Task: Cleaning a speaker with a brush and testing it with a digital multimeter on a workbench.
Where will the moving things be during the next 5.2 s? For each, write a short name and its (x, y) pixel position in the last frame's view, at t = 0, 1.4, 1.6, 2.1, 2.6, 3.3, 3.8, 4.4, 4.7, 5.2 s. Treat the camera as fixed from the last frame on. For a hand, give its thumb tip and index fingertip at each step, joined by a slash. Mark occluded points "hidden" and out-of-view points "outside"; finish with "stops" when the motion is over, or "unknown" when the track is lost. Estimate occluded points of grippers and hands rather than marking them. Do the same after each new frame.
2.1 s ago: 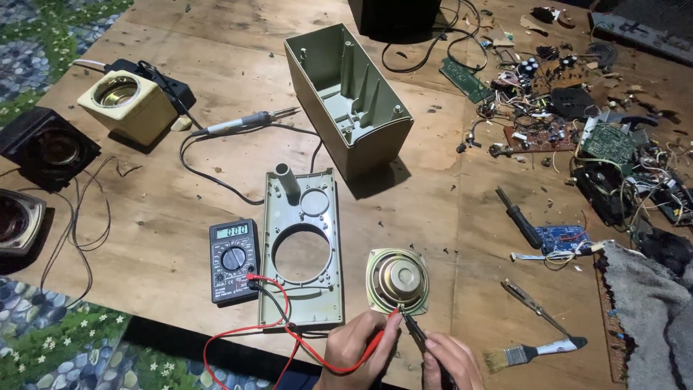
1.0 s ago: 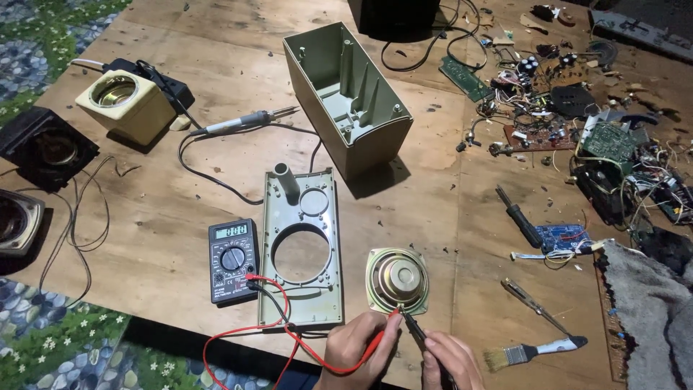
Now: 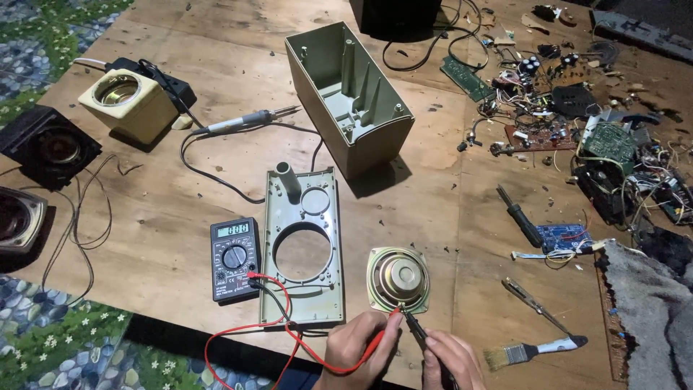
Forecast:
left hand: (399, 317)/(388, 330) (401, 316)/(387, 329) (401, 317)/(387, 330) (402, 317)/(388, 330) (401, 316)/(388, 329) (402, 317)/(387, 330) (402, 317)/(390, 328) (401, 317)/(387, 331) (402, 317)/(389, 330) (398, 320)/(395, 317)

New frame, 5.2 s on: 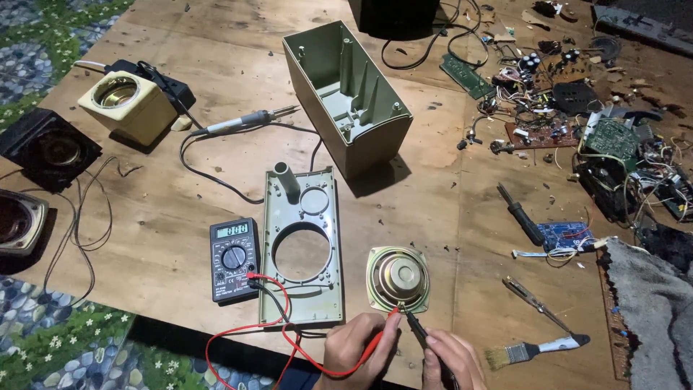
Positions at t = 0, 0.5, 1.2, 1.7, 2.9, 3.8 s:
left hand: (397, 320)/(394, 317) (397, 320)/(390, 325) (401, 318)/(388, 331) stops

